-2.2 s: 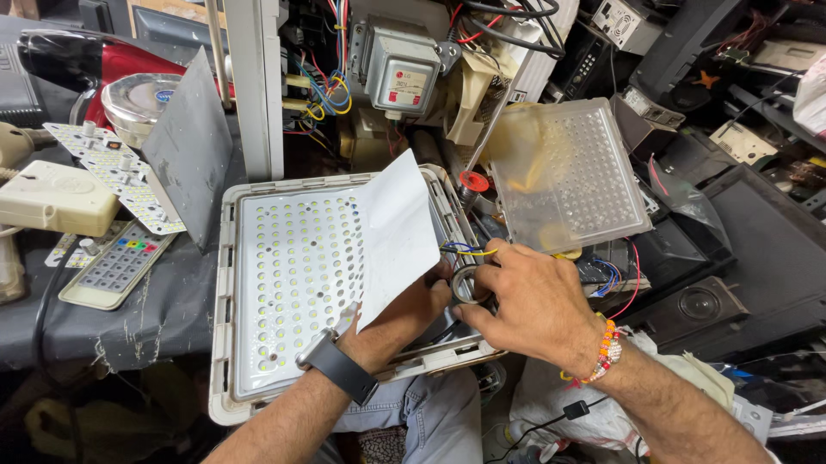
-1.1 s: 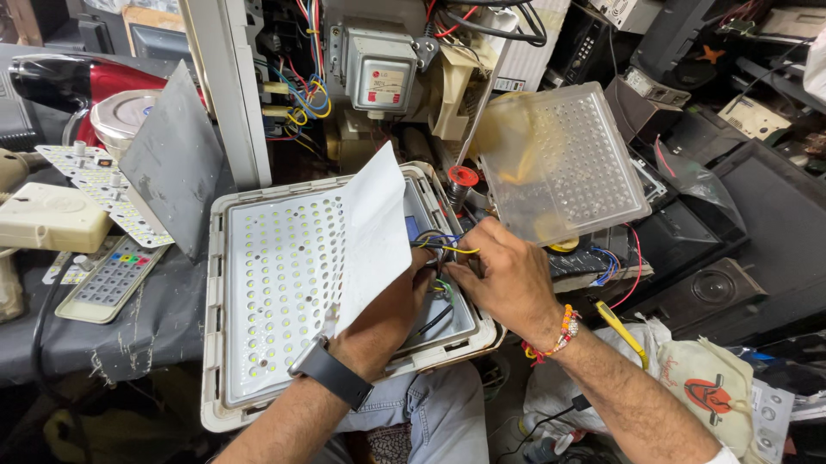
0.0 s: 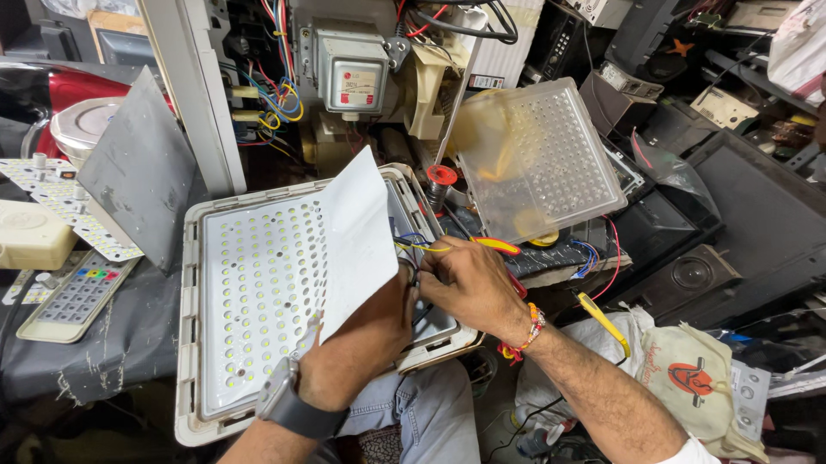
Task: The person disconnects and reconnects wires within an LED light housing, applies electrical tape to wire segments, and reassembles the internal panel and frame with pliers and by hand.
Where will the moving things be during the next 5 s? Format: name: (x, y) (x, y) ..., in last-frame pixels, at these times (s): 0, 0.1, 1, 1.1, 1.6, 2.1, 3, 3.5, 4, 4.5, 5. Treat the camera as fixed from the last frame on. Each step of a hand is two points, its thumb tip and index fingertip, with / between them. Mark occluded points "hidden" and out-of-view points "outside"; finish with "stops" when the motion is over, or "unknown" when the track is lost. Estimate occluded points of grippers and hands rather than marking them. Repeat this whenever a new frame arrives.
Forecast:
roll of black electrical tape: (409, 271) (411, 275) (416, 300) (423, 300) (430, 279) (442, 253) (421, 289) (446, 244) (415, 285) (429, 287) (445, 255)
bunch of blue and yellow wires: (416, 245) (419, 244) (420, 250) (425, 252) (430, 254) (417, 239) (416, 248) (421, 246) (420, 242) (432, 244) (411, 251)
left hand: (411, 290)/(394, 275) (417, 298)/(398, 289) (419, 262)/(412, 270) (419, 267)/(409, 274) (407, 272)/(406, 277) (409, 264)/(405, 258) (409, 273)/(404, 275) (402, 283)/(401, 272) (401, 280)/(400, 271) (407, 278)/(405, 273) (407, 274)/(403, 270)
right hand: (423, 279)/(434, 274) (424, 278)/(426, 270) (412, 329)/(423, 310) (408, 338)/(431, 308) (435, 303)/(446, 283) (440, 267)/(438, 247) (410, 319)/(433, 299) (424, 255)/(437, 234) (444, 266)/(464, 238) (430, 282)/(444, 263) (423, 262)/(429, 252)

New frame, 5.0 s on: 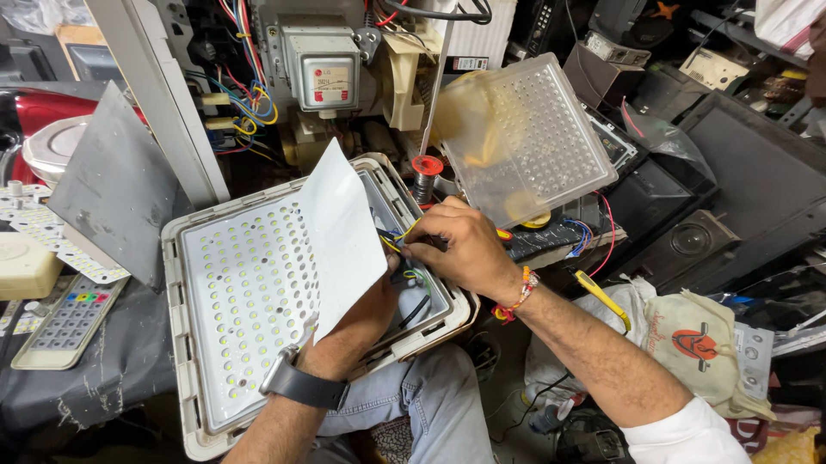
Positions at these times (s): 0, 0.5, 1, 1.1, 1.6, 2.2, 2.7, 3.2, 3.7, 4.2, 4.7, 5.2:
roll of black electrical tape: (429, 241) (398, 283) (418, 271) (428, 261) (404, 235) (401, 276) (412, 267) (409, 258) (406, 246) (395, 268) (418, 274) (430, 256)
bunch of blue and yellow wires: (394, 241) (393, 239) (399, 241) (403, 238) (397, 239) (401, 234) (401, 242) (400, 239) (390, 235) (390, 235) (400, 233) (406, 227)
right hand: (407, 251)/(412, 240) (407, 316)/(413, 239) (405, 302)/(438, 273) (407, 286)/(435, 258) (422, 254)/(413, 242) (420, 256)/(428, 219) (408, 295)/(426, 268) (415, 281)/(426, 263) (414, 254)/(408, 238) (420, 272)/(408, 240) (406, 310)/(431, 272) (429, 296)/(441, 264)

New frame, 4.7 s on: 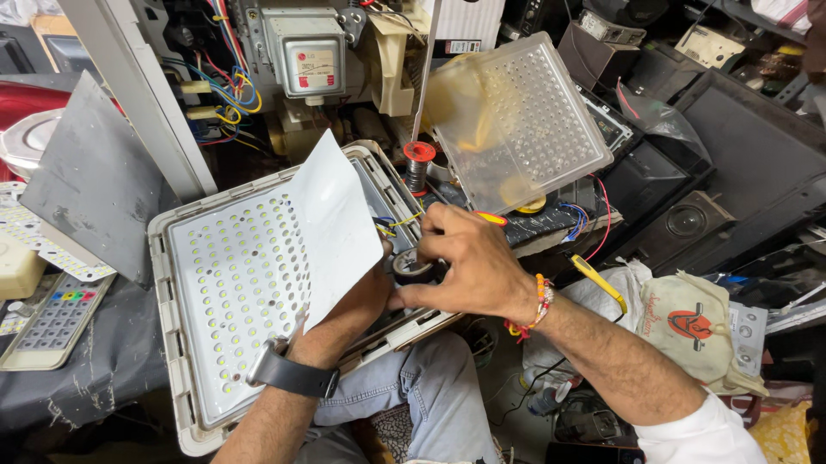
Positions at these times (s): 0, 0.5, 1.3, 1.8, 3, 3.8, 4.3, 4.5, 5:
roll of black electrical tape: (412, 266) (424, 247) (415, 234) (410, 236) hidden hidden hidden hidden hidden
bunch of blue and yellow wires: (394, 224) (399, 218) (399, 222) (393, 223) (389, 230) (372, 227) (378, 230) (377, 232) (368, 231)
left hand: (380, 260)/(386, 255) (398, 261)/(392, 249) (389, 254)/(388, 251) (403, 277)/(379, 272) (390, 262)/(387, 255) (403, 255)/(399, 246) (395, 260)/(399, 250) (403, 256)/(412, 252) (402, 259)/(399, 252)
right hand: (400, 303)/(426, 264) (424, 288)/(435, 255) (415, 263)/(434, 236) (410, 266)/(437, 238) (406, 266)/(414, 265) (391, 267)/(403, 253) (406, 277)/(416, 249) (408, 269)/(421, 250) (409, 289)/(415, 283)

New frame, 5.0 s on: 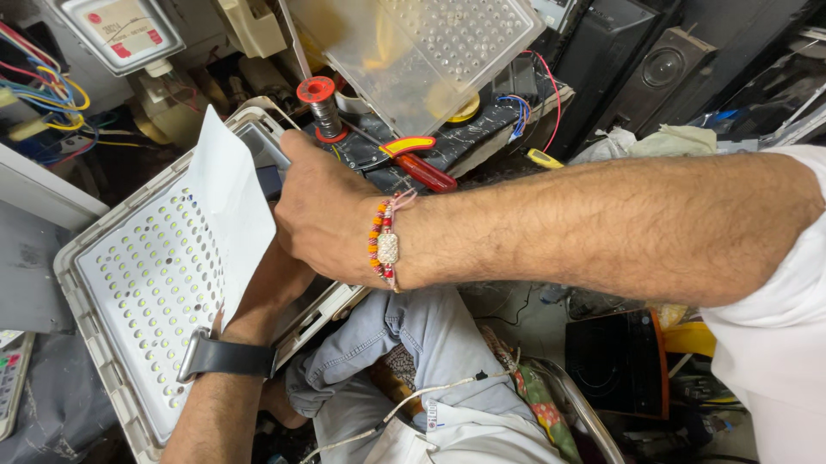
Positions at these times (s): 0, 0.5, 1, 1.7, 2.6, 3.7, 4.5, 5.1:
roll of black electrical tape: hidden hidden hidden (365, 155) (361, 157) (352, 134) (348, 128) (348, 128)
white perforated reflector sheet: (204, 249) (181, 253) (177, 227) (171, 244) (164, 245) (140, 253) (129, 252) (149, 244)
bunch of blue and yellow wires: (280, 191) (276, 190) (270, 195) (266, 191) (277, 178) (275, 193) (281, 205) (299, 210)
left hand: (328, 211)/(327, 203) (302, 217)/(285, 208) (302, 218)/(305, 204) (300, 208)/(287, 211) (310, 207)/(295, 212) (260, 221)/(241, 220) (250, 227)/(251, 213) (299, 220)/(291, 208)
right hand: (333, 245)/(341, 235) (402, 165)/(393, 159) (377, 130)/(372, 121) (377, 167)/(376, 139) (358, 163)/(361, 152) (345, 138)/(344, 120) (409, 164)/(413, 136) (318, 215)/(311, 181)

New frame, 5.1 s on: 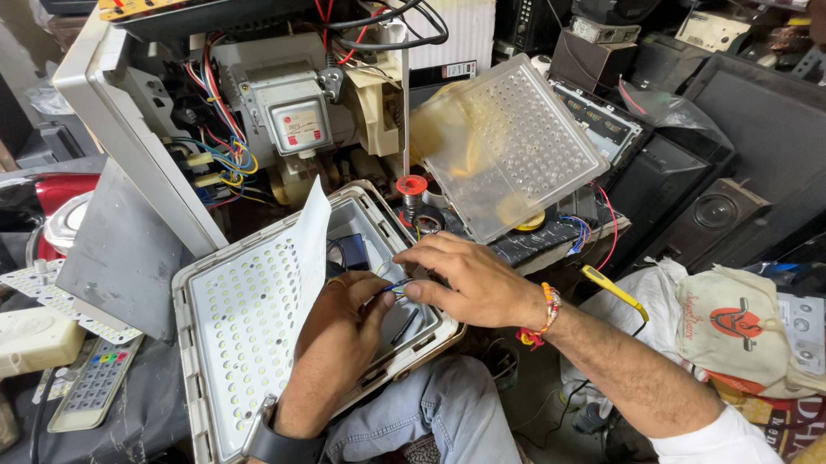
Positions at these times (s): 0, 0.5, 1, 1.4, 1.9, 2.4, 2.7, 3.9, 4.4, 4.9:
pliers with red and yellow handles: (476, 257) (476, 260) (476, 260) (476, 260) (476, 260) (476, 260) (476, 260) (471, 253) (506, 221) (527, 276)
white perforated reflector sheet: (277, 294) (291, 295) (310, 297) (306, 300) (294, 300) (286, 306) (287, 301) (306, 297) (306, 296) (307, 289)
bunch of blue and yellow wires: (391, 287) (403, 299) (410, 289) (425, 299) (407, 276) (382, 271) (379, 265) (400, 300) stops
left hand: (389, 295)/(384, 284) (400, 305)/(388, 306) (405, 301)/(401, 297) (422, 293)/(424, 291) (404, 279)/(402, 280) (370, 271)/(367, 271) (366, 270)/(365, 271) (392, 303)/(399, 294) (388, 305)/(389, 297) (382, 304)/(388, 294)
right hand: (407, 294)/(404, 266) (411, 304)/(443, 309) (430, 296)/(432, 291) (434, 303)/(455, 309) (616, 389)/(584, 369) (456, 335)/(461, 326) (409, 311)/(411, 309) (473, 267)/(481, 250) (519, 225)/(513, 218) (535, 222)/(537, 221)

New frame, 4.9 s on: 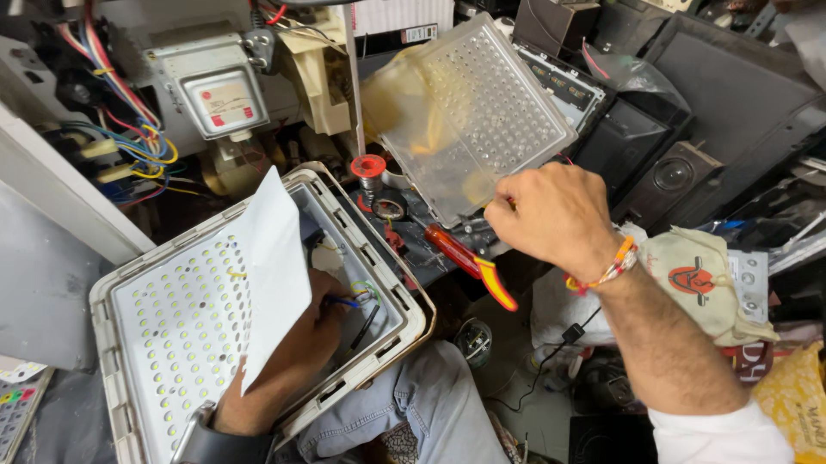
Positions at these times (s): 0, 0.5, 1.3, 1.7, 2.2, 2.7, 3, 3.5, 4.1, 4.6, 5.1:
pliers with red and yellow handles: (492, 264) (460, 277) (396, 303) (391, 307) (396, 302) (406, 295) (417, 275) (434, 234) (420, 235) stops
white perforated reflector sheet: (243, 299) (241, 302) (240, 310) (245, 307) (246, 305) (243, 311) (237, 312) (226, 314) (238, 315) stops
bunch of blue and yellow wires: (348, 300) (344, 298) (343, 301) (345, 301) (346, 300) (339, 296) (336, 295) (339, 292) (336, 269) (348, 304) (350, 308)
left hand: (335, 306)/(341, 295) (337, 303)/(340, 291) (336, 312)/(342, 304) (339, 308)/(346, 302) (340, 305)/(341, 299) (344, 304)/(344, 297) (342, 300)/(336, 280) (343, 299)/(340, 290) (329, 287)/(331, 283) (338, 305)/(340, 299) (336, 309)/(342, 306)

